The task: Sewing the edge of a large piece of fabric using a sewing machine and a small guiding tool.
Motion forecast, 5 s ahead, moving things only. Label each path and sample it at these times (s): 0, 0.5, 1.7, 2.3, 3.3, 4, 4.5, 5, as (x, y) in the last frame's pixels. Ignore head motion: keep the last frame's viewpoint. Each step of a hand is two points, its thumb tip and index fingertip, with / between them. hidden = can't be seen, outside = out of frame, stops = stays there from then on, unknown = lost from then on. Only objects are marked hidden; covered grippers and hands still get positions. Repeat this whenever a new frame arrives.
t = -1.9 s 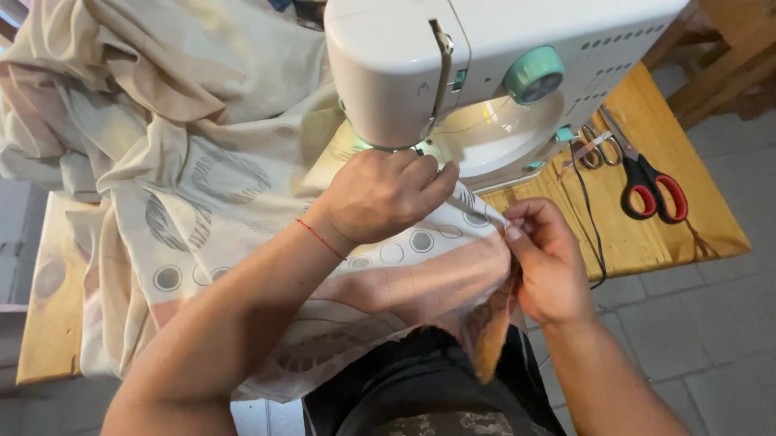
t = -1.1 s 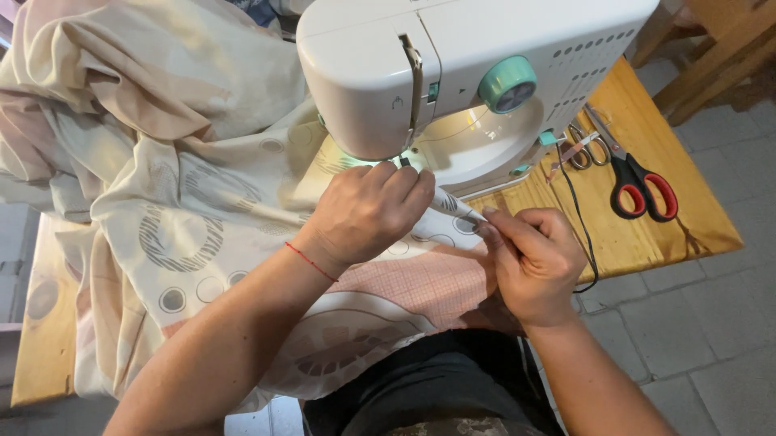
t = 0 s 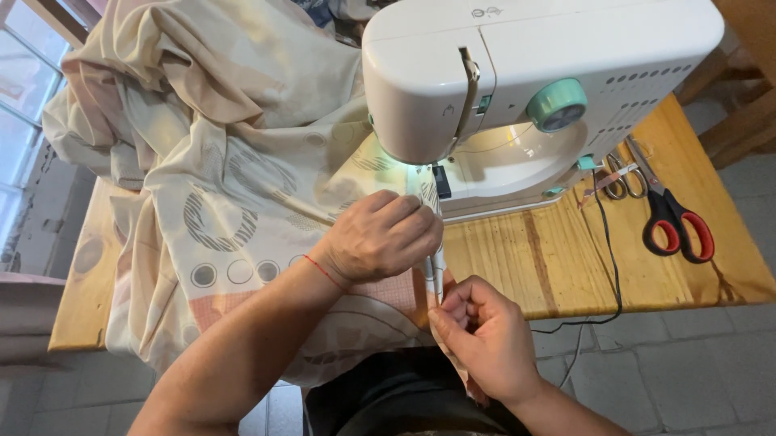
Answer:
cream and pink patterned fabric: (261, 177) (261, 172) (259, 176) (257, 175) (270, 175) (278, 174) (277, 173) (270, 171)
left hand: (427, 210)/(429, 225) (432, 227)/(433, 227) (432, 217)/(426, 222) (425, 210)/(422, 217) (468, 189)/(468, 193) (472, 197)/(475, 193) (480, 198)/(483, 195) (474, 210)/(487, 207)
right hand: (434, 310)/(449, 318) (429, 316)/(447, 323) (432, 316)/(446, 318) (435, 317)/(447, 314) (571, 242)/(564, 234) (550, 258)/(559, 253) (560, 254)/(560, 252) (560, 267)/(559, 268)

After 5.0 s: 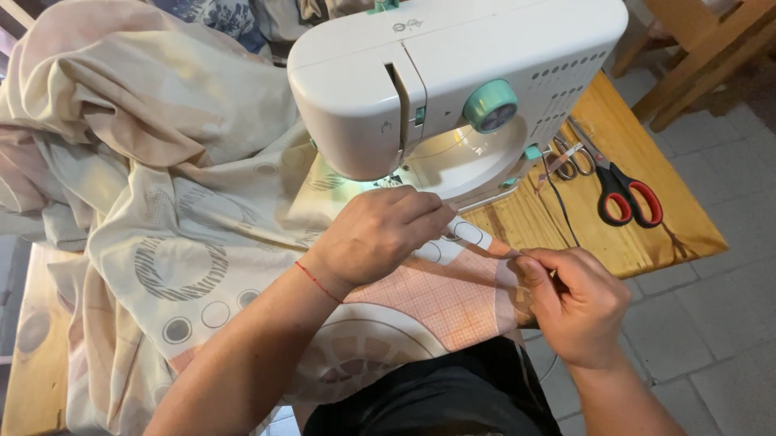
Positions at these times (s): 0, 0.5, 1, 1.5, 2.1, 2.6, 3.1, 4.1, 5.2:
cream and pink patterned fabric: (221, 212) (214, 217) (210, 219) (206, 222) (216, 219) (207, 232) (207, 235) (207, 247) (213, 236)
left hand: (436, 216)/(447, 212) (428, 235)/(424, 245) (411, 262)/(407, 267) (396, 257)/(409, 266) (405, 279)/(408, 285) (384, 284)/(400, 283) (417, 315)/(408, 319) (387, 331)/(398, 334) (372, 232)/(367, 231)
right hand: (526, 257)/(526, 258) (479, 335)/(491, 334) (439, 378)/(456, 380) (428, 389)/(448, 388) (419, 386)/(433, 387) (415, 382)/(428, 387) (416, 376)/(425, 384) (380, 420)/(375, 427) (400, 283)/(401, 300)

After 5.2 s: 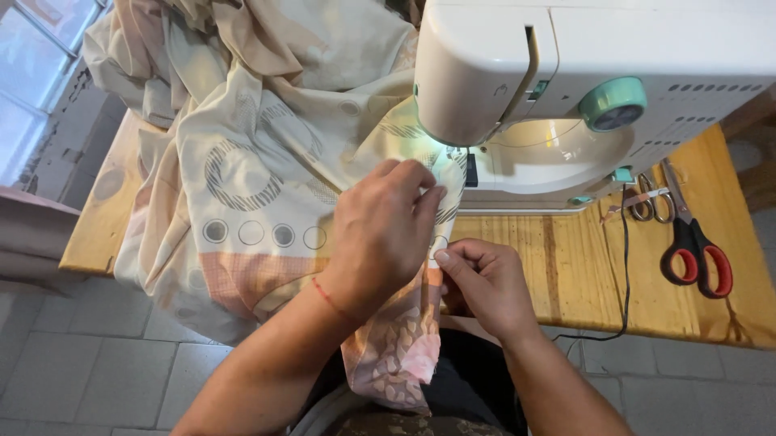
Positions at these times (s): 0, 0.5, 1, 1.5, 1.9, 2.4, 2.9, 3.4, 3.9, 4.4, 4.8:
left hand: (436, 191)/(430, 190) (455, 176)/(440, 181) (440, 169)/(443, 177) (446, 173)/(452, 170) (463, 192)/(430, 191) (449, 181)/(447, 195) (441, 185)/(440, 203) (451, 187)/(442, 200) (450, 189)/(444, 198) (450, 190)/(443, 196) (444, 200)/(435, 200)
right hand: (438, 254)/(433, 271) (436, 258)/(430, 268) (426, 274)/(433, 281) (426, 284)/(453, 296) (425, 288)/(458, 297) (424, 290)/(456, 299) (451, 282)/(452, 273) (462, 178)/(450, 167) (462, 180)/(452, 175) (457, 183)/(451, 171) (457, 188)/(446, 175)

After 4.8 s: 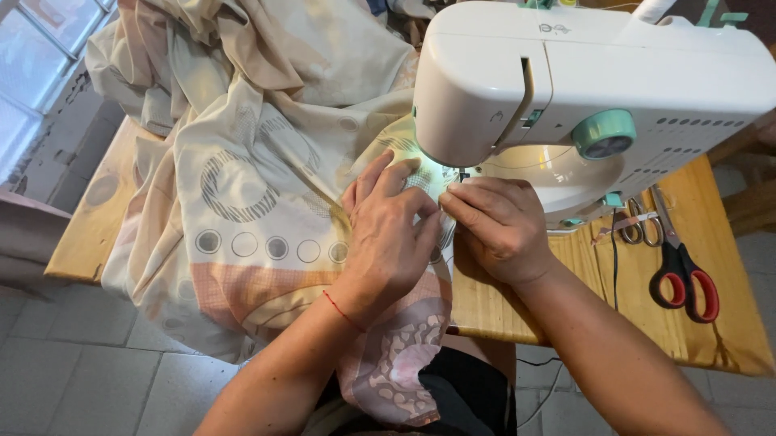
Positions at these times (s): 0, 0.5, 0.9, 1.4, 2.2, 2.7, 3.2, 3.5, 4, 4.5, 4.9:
cream and pink patterned fabric: (284, 157) (283, 155) (284, 154) (287, 152) (279, 146) (289, 148) (300, 171) (299, 172) (297, 171) (296, 169) (287, 168)
left hand: (438, 220)/(429, 220) (425, 243)/(446, 185) (417, 247)/(441, 187) (417, 242)/(443, 182) (380, 141)/(391, 123) (379, 129)/(386, 102) (420, 302)/(433, 291) (415, 287)/(426, 274) (428, 283)/(424, 275) (412, 303)/(420, 281) (384, 298)/(394, 288)
right hand: (452, 209)/(441, 196) (454, 209)/(443, 199) (455, 208)/(445, 197) (456, 206)/(446, 193) (456, 208)/(445, 190) (454, 215)/(446, 194) (435, 308)/(455, 260) (423, 314)/(439, 325) (404, 331)/(413, 340) (442, 314)/(440, 299) (473, 242)/(455, 236)

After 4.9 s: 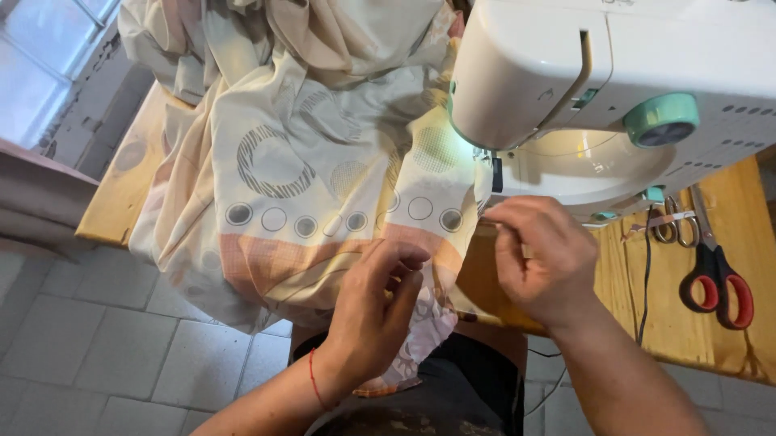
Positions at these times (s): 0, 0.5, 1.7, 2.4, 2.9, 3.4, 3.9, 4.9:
left hand: (412, 275)/(423, 266) (450, 222)/(456, 210) (427, 250)/(425, 216) (432, 234)/(439, 229) (440, 230)/(441, 237) (459, 237)/(461, 244) (455, 238)/(461, 247) (459, 247)/(461, 253)
right hand: (508, 224)/(489, 216) (505, 226)/(482, 221) (456, 226)/(434, 221) (449, 222)/(460, 227) (485, 202)/(467, 182) (522, 188)/(501, 175) (485, 206)/(462, 190) (483, 198)/(455, 178)

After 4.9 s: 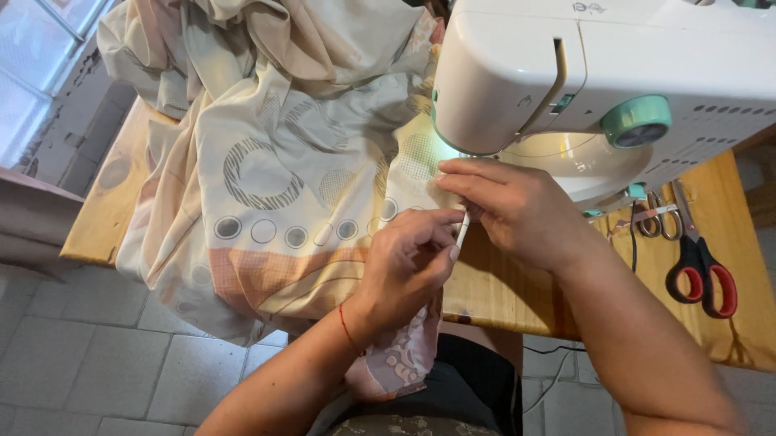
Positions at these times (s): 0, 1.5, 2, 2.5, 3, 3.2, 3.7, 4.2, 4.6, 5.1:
left hand: (449, 251)/(451, 257) (446, 228)/(443, 236) (433, 224)/(432, 234) (445, 236)/(446, 241) (456, 248)/(455, 249) (457, 245)/(456, 248) (467, 251)/(470, 257) (467, 257)/(462, 253) (463, 196)/(444, 205) (461, 198)/(452, 211)
right hand: (470, 202)/(442, 183) (450, 192)/(443, 169) (459, 196)/(448, 168) (445, 198)/(439, 174) (448, 209)/(445, 182) (479, 196)/(470, 176) (473, 199)/(464, 234) (462, 212)/(470, 224) (458, 216)/(469, 223) (454, 224)/(463, 224)

